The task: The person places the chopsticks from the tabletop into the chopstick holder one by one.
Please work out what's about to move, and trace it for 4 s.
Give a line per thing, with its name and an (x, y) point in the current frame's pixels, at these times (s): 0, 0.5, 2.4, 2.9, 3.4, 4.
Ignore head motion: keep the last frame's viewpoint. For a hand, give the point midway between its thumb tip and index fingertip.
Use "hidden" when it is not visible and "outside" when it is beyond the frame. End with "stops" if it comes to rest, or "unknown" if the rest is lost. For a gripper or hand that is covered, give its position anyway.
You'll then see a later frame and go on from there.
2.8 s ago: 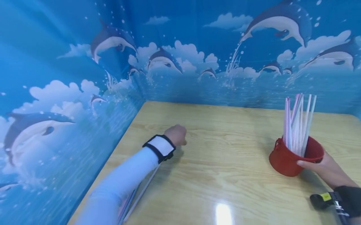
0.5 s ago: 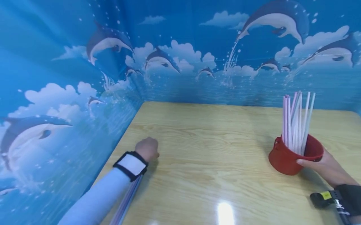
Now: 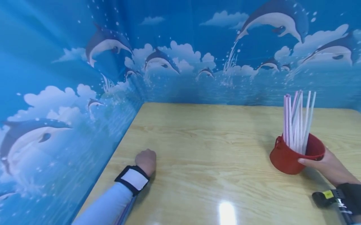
blue chopstick: hidden hidden (145, 187) (143, 192) (150, 179) (161, 161)
left hand: (150, 163) (157, 158) unknown

